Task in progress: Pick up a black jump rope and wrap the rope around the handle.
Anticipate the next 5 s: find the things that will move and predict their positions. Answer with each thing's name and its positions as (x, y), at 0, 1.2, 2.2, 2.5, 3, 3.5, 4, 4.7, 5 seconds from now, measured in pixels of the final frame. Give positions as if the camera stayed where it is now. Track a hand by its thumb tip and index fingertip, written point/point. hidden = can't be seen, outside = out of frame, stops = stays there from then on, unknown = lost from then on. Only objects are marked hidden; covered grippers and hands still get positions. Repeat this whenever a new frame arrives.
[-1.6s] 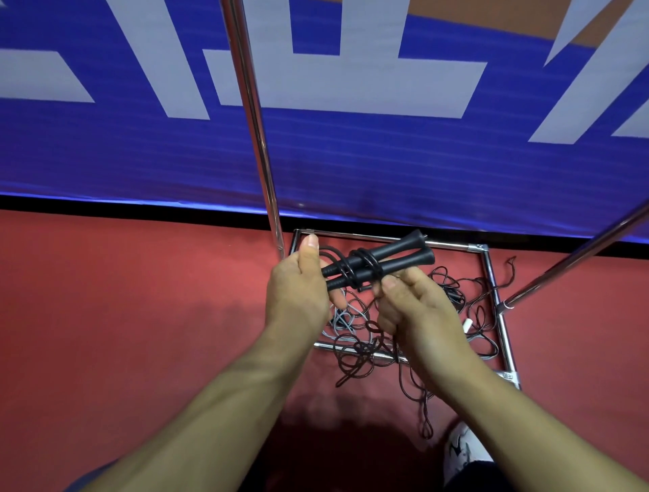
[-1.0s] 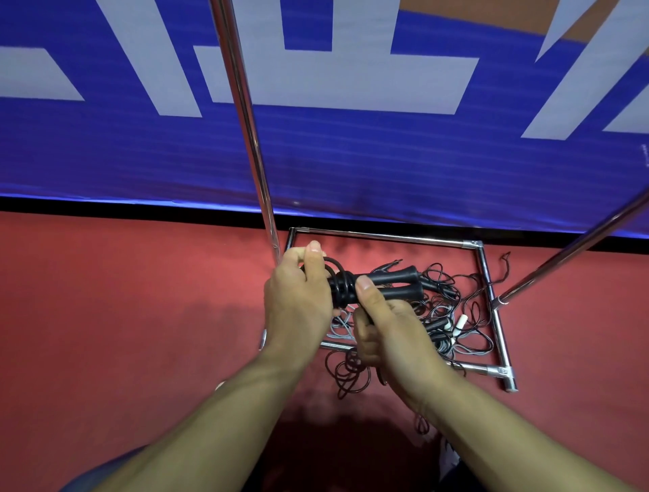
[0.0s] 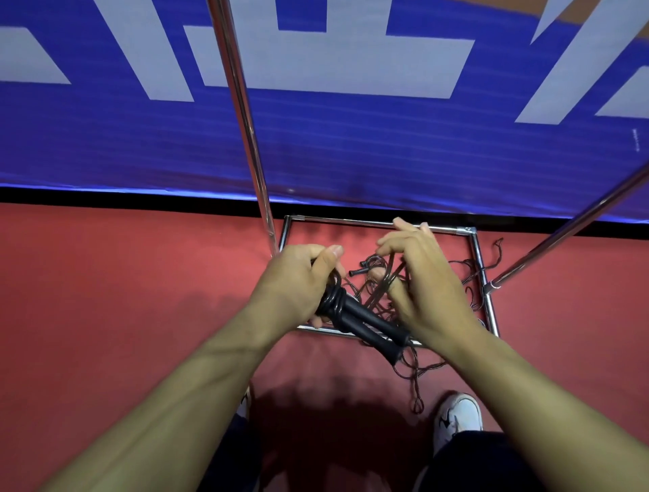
black jump rope: (353, 317) (322, 261) (346, 298) (336, 297) (328, 263) (329, 260) (338, 267) (356, 285) (336, 272)
left hand: (339, 244)/(340, 275) (266, 196)/(294, 219) (312, 210)/(325, 242) (305, 220)/(315, 253) (268, 205)/(292, 226) (267, 212)/(292, 231) (281, 222)/(306, 240) (311, 215)/(331, 248) (290, 209)/(307, 240)
right hand: (378, 270)/(378, 254) (329, 303)/(320, 321) (361, 310)/(346, 304) (394, 273)/(391, 265) (346, 295)/(354, 300) (361, 272)/(352, 317) (376, 257)/(342, 236) (329, 302)/(311, 295) (352, 315)/(332, 301)

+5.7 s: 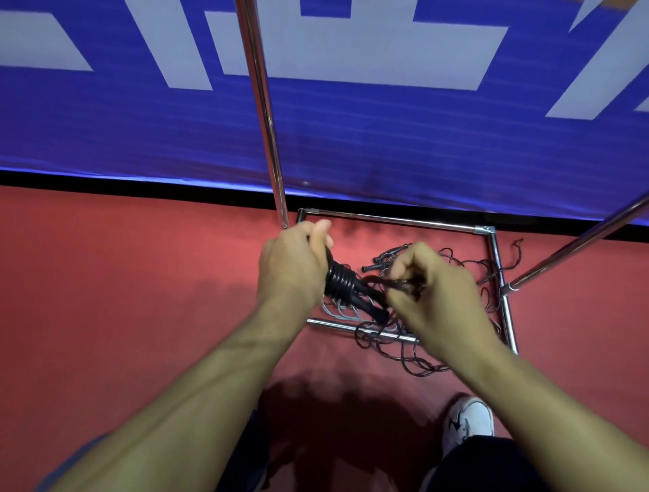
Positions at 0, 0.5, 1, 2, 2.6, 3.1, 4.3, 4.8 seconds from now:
black jump rope: (350, 287) (343, 254) (351, 256) (364, 271) (356, 276) (354, 299) (338, 250) (360, 266)
left hand: (323, 217)/(328, 252) (283, 201)/(306, 225) (290, 206)/(315, 228) (309, 219)/(332, 244) (315, 204)/(331, 233) (326, 224)/(334, 257) (272, 206)/(299, 225) (299, 219)/(323, 241)
right hand: (390, 290)/(398, 281) (368, 274)/(360, 291) (368, 285)/(345, 285) (366, 272)/(370, 296) (363, 310)/(347, 310) (388, 267)/(407, 277) (376, 274)/(353, 282) (385, 257)/(349, 302)

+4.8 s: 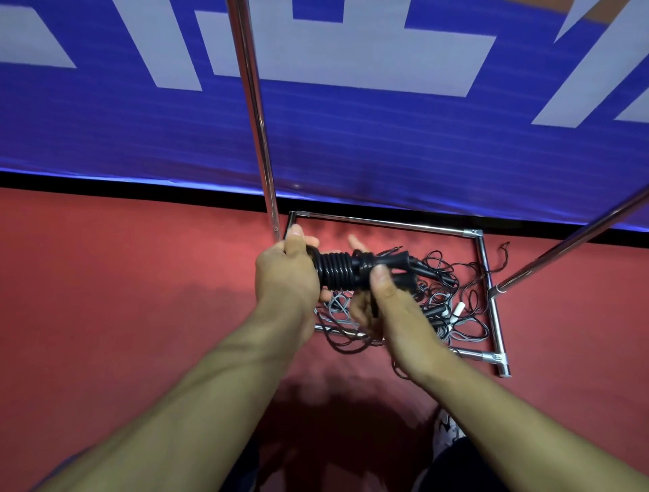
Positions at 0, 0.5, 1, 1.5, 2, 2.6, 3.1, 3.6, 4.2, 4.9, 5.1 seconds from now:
black jump rope: (353, 271) (346, 265) (355, 306) (330, 263) (335, 259) (338, 257) (351, 269) (341, 297) (325, 251) (324, 248) (319, 245)
left hand: (292, 224)/(316, 245) (284, 209)/(307, 231) (322, 233)/(330, 265) (266, 210)/(291, 230) (270, 217)/(296, 235) (274, 219)/(299, 237) (297, 220)/(317, 245) (310, 220)/(319, 254) (259, 209)/(285, 229) (254, 209)/(282, 225) (252, 212)/(278, 226)
right hand: (379, 262)/(342, 308) (348, 312)/(355, 314) (387, 258)/(391, 254) (358, 310)/(355, 300) (381, 287)/(362, 283) (367, 276)/(357, 303) (373, 275)/(375, 320) (394, 270)/(382, 256) (354, 294)/(352, 285) (359, 284)/(352, 299) (364, 284)/(343, 279)

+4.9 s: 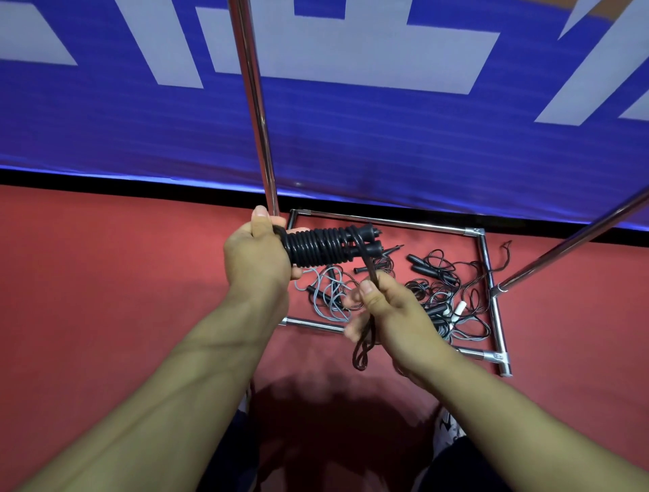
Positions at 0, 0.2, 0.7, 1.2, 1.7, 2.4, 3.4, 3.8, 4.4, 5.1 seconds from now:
black jump rope: (324, 246) (319, 244) (340, 281) (333, 271) (333, 257) (327, 255) (349, 264) (332, 265) (331, 268) (328, 273)
left hand: (255, 207)/(283, 224) (252, 211)/(279, 225) (300, 213)/(313, 243) (278, 207)/(298, 235) (266, 208)/(291, 228) (255, 214)/(281, 229) (285, 215)/(311, 241) (268, 215)/(294, 233) (267, 212)/(290, 231) (274, 213)/(295, 238)
right hand: (360, 283)/(353, 298) (365, 283)/(343, 278) (413, 274)/(392, 257) (386, 288)/(385, 276) (350, 287)/(345, 311) (355, 280)/(342, 289) (382, 256)/(389, 311) (364, 303)/(345, 306) (359, 302)/(344, 309) (362, 307)/(352, 299)

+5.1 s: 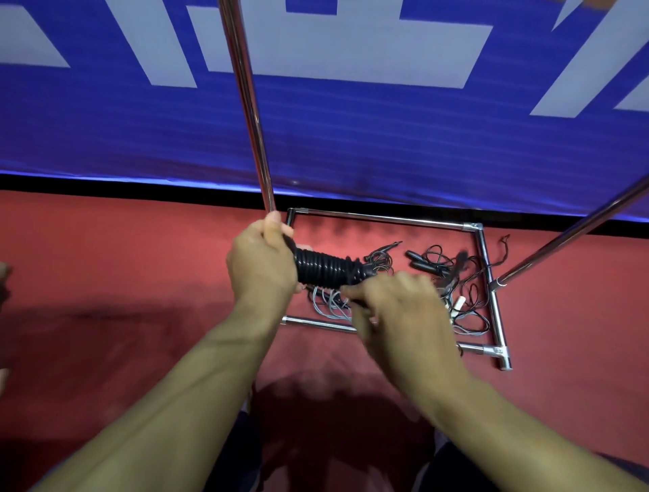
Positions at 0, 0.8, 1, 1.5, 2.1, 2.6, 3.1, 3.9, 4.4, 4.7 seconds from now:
black jump rope: (324, 270) (324, 252) (339, 265) (321, 241) (340, 251) (318, 243) (310, 240) (356, 354) (340, 275) (350, 270)
left hand: (270, 211)/(291, 235) (257, 215)/(283, 230) (274, 216)/(298, 232) (252, 215)/(278, 226) (271, 213)/(296, 226) (245, 214)/(272, 224) (238, 214)/(263, 222) (353, 270)/(353, 301) (287, 215)/(308, 240) (288, 207)/(311, 232)
right hand: (359, 303)/(349, 295) (356, 300)/(348, 284) (350, 307)/(355, 310) (383, 282)/(365, 294) (353, 298)/(341, 320) (348, 312)/(344, 332) (349, 311)/(364, 320) (400, 264)/(407, 272) (333, 355)/(335, 339) (334, 335)/(337, 338)

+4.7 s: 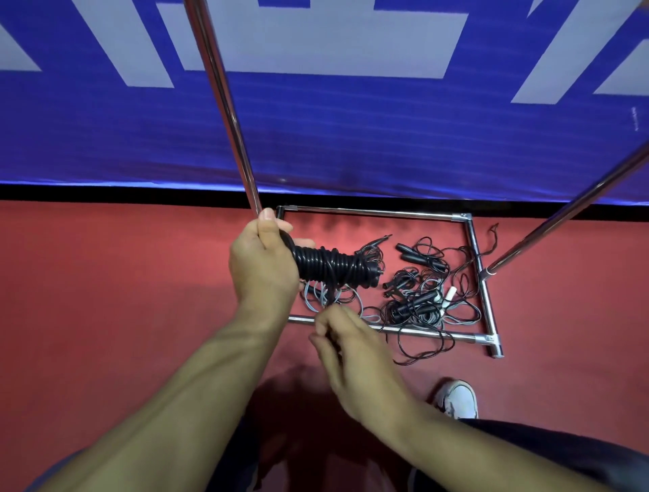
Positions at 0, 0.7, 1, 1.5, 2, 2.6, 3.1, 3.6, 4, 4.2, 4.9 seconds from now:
black jump rope: (331, 267) (287, 231) (321, 257) (302, 235) (359, 316) (337, 321) (350, 309) (352, 309) (362, 327) (358, 325) (346, 329)
left hand: (265, 206)/(290, 230) (209, 218)/(237, 225) (242, 212)/(270, 226) (222, 218)/(253, 224) (321, 224)/(335, 254) (324, 243)/(315, 257) (326, 236)/(318, 251) (331, 224)/(335, 263) (361, 233)/(362, 262) (365, 228)/(365, 255) (389, 248)/(366, 256)
right hand: (318, 332)/(319, 335) (340, 307)/(316, 314) (313, 345)/(330, 359) (323, 328)/(320, 328) (372, 296)/(360, 297) (369, 291)/(353, 284) (353, 286)/(347, 285) (376, 269)/(355, 233) (382, 267)/(359, 240) (375, 272)/(350, 241) (359, 267)/(349, 274)

